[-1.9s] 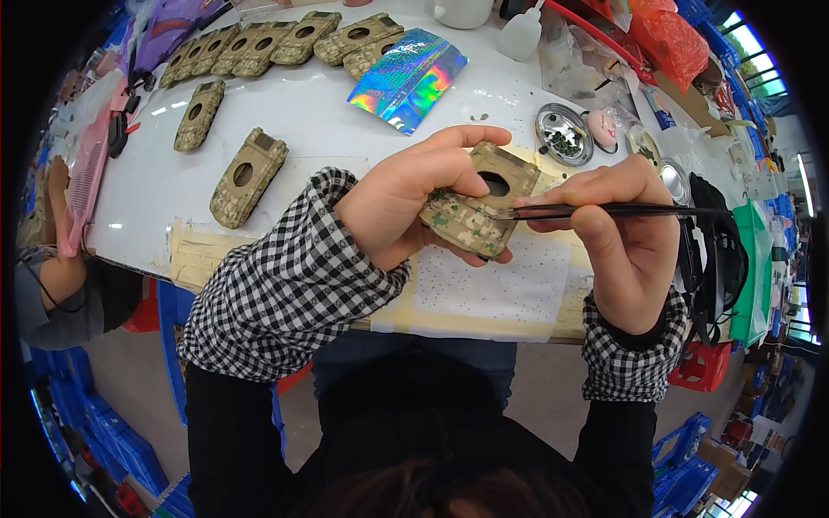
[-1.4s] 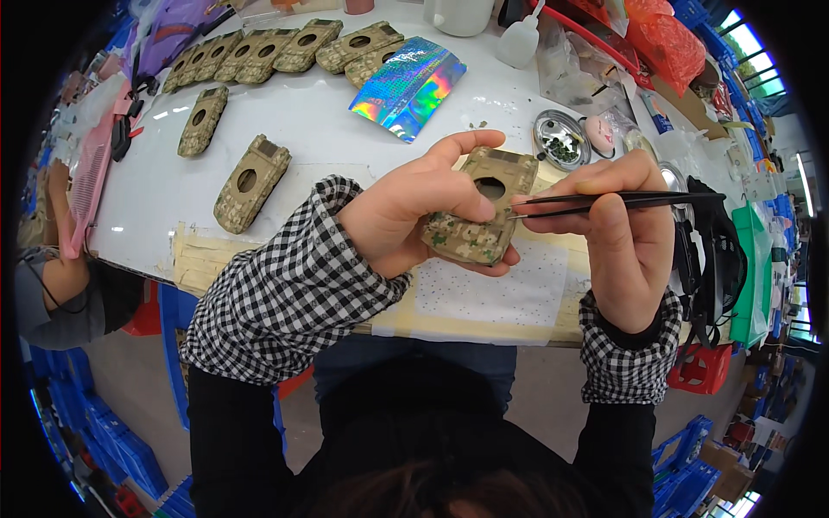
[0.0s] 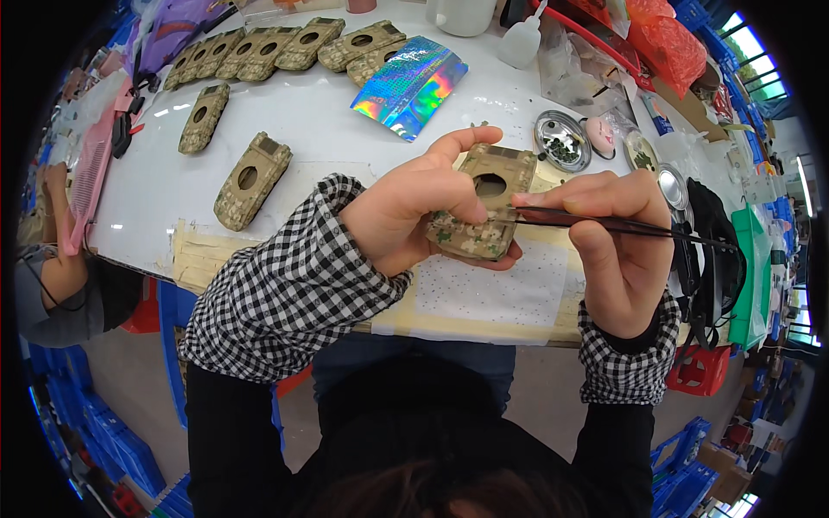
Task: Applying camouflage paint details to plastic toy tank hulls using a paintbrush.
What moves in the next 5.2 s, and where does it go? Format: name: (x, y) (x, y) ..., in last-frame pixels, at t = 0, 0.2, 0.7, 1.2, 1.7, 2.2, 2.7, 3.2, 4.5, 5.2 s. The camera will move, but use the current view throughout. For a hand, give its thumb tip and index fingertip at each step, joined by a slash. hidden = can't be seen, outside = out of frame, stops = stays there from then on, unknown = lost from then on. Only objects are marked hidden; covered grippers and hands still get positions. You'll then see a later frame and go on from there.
camouflage toy tank hull: (483, 203) (484, 202) (483, 202) (484, 203) (484, 203) (483, 203) (474, 186) (210, 145) (215, 163) (215, 163)
black tweezers: (614, 225) (611, 230) (608, 235) (609, 235) (613, 229) (615, 228) (662, 202) (681, 211) (672, 206) (681, 201)
left hand: (475, 206)/(503, 143) (477, 206)/(502, 139) (477, 207)/(502, 140) (477, 212)/(500, 141) (481, 216)/(503, 141) (477, 211)/(503, 140) (462, 137)/(485, 107) (199, 129)/(211, 116) (437, 174)/(436, 160) (436, 169)/(435, 155)
right hand: (565, 228)/(566, 206) (557, 234)/(563, 209) (553, 237)/(565, 212) (561, 237)/(572, 213) (571, 235)/(575, 207) (574, 236)/(578, 207) (665, 204)/(641, 167) (687, 206)/(675, 173) (662, 218)/(662, 187) (682, 221)/(679, 182)

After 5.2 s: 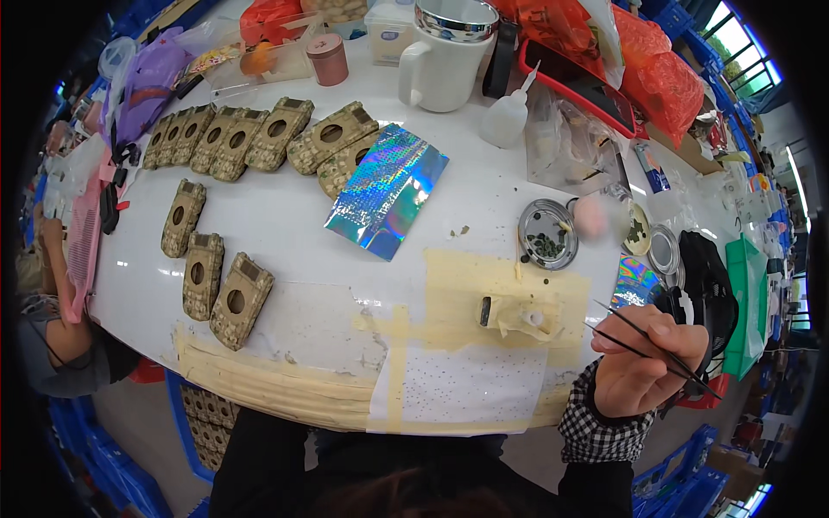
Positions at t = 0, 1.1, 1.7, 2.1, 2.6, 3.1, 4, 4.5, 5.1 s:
camouflage toy tank hull: (183, 218) (183, 218) (183, 218) (183, 218) (156, 208) (409, 231) (449, 234) (457, 256) (475, 294)
black tweezers: (655, 350) (646, 353) (656, 331) (643, 343) (647, 339) (654, 348) (627, 341) (579, 347) (621, 392)
thin wooden-handled applicator: (544, 285) (544, 285) (544, 285) (544, 285) (544, 285) (544, 285) (544, 285) (548, 301) (577, 339)
left hand: (424, 241)/(422, 224) (425, 244)/(421, 226) (377, 408)/(383, 390) (153, 252)/(137, 229) (172, 206)/(148, 180) (451, 223)/(448, 212) (415, 201)/(458, 210) (421, 217)/(465, 233) (446, 250)/(486, 247)
right hand: (648, 379)/(660, 320) (638, 385)/(654, 324) (648, 359)/(645, 318) (631, 358)/(629, 324) (631, 335)/(631, 319) (636, 327)/(640, 320) (595, 323)/(597, 310) (549, 327)/(559, 315) (573, 364)/(593, 347)

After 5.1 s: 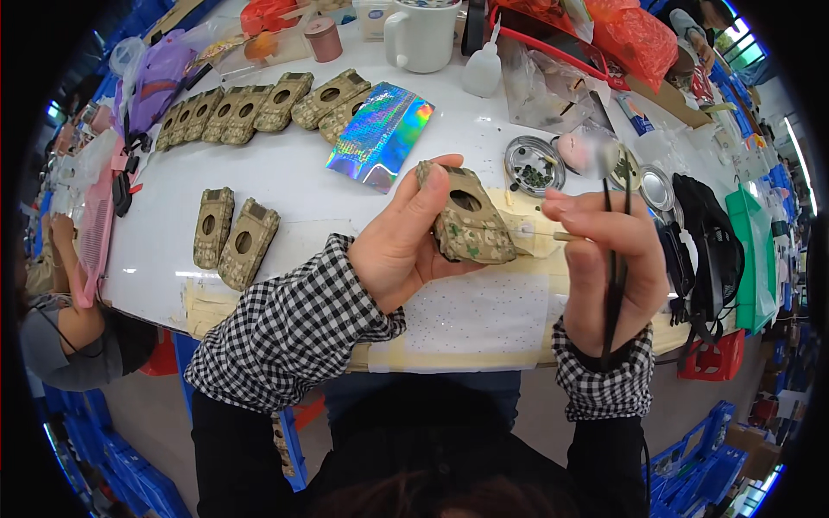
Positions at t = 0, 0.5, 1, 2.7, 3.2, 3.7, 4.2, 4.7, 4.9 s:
camouflage toy tank hull: (465, 214) (474, 223) (474, 221) (509, 249) (525, 247) (522, 258) (487, 268) (425, 175) (425, 174)
black tweezers: (615, 265) (581, 248) (578, 246) (573, 259) (586, 235) (583, 239) (549, 254) (489, 347) (494, 322)
thin wooden-handled applicator: (566, 237) (533, 228) (529, 228) hidden hidden hidden hidden (522, 220) (522, 220)
right hand: (559, 242)/(573, 216) (529, 230)/(542, 218) (526, 231)/(536, 218) (522, 272)/(533, 221) (516, 296)/(552, 213) (513, 285)/(537, 224) (496, 279)/(501, 237) (474, 369)/(466, 304) (454, 342)/(451, 318)

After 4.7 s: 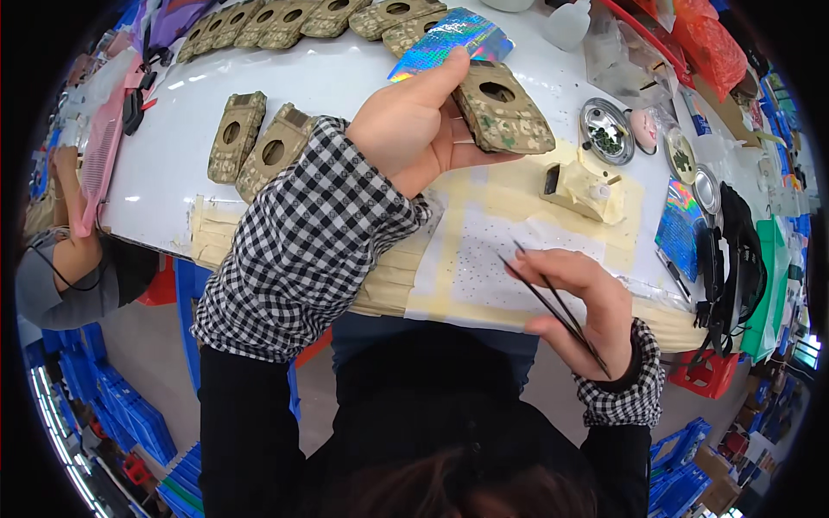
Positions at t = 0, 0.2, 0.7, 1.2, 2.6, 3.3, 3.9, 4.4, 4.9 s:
black tweezers: (557, 308) (559, 281) (554, 273) (551, 273) (549, 269) (552, 269) (543, 294) (507, 343) (507, 343)
left hand: (465, 50)/(506, 73) (479, 63)/(509, 80) (496, 88)/(518, 92) (499, 90)/(519, 96) (499, 91)/(520, 91) (495, 88)/(517, 85) (491, 73)/(517, 79) (497, 78)/(512, 91) (497, 77)/(514, 90)
right hand: (535, 331)/(539, 256) (511, 296)/(512, 268) (509, 282)/(509, 267) (506, 280)/(505, 267) (504, 278)/(504, 267) (505, 278)/(506, 266) (498, 296)/(503, 275) (480, 315)/(489, 300) (480, 315)/(489, 299)

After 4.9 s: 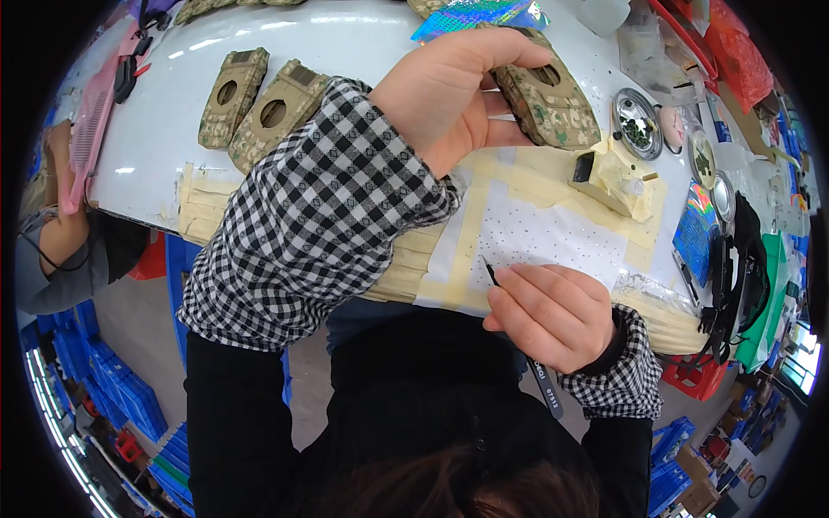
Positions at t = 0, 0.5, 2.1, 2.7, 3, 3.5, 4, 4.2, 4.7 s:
camouflage toy tank hull: (548, 91) (549, 90) (582, 136) stops
black tweezers: (523, 341) (530, 344) hidden (701, 182) (703, 185) (704, 187) (704, 190) (706, 191) (713, 209)
left hand: (541, 50)/(555, 67) (544, 49)/(561, 64) (592, 88)/(577, 82) (594, 88)/(579, 81) (595, 91)/(580, 79) (596, 92)/(580, 80) (592, 88)/(580, 79) (595, 89)/(581, 80) (591, 92)/(571, 78)

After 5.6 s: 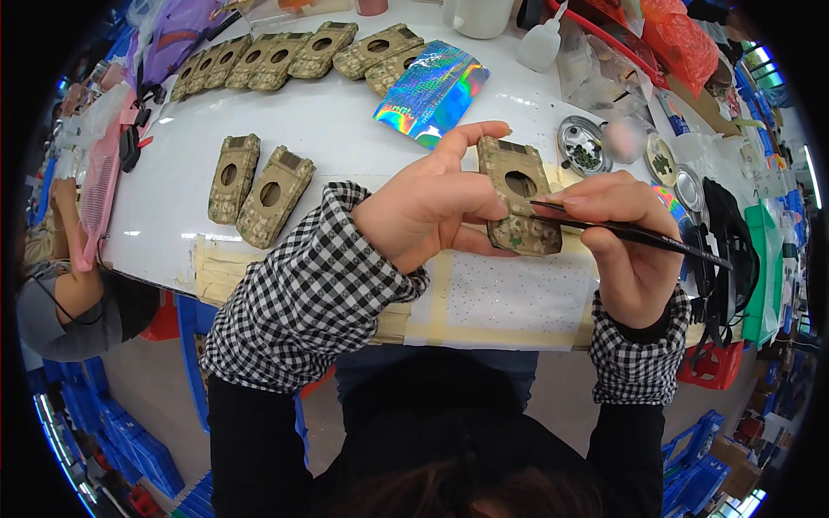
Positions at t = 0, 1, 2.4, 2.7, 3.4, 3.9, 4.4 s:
black tweezers: (624, 233) (612, 236) hidden (603, 266) (600, 271) (613, 258) (645, 227)
right hand: (575, 236)/(572, 203) (555, 244)/(557, 210) unknown

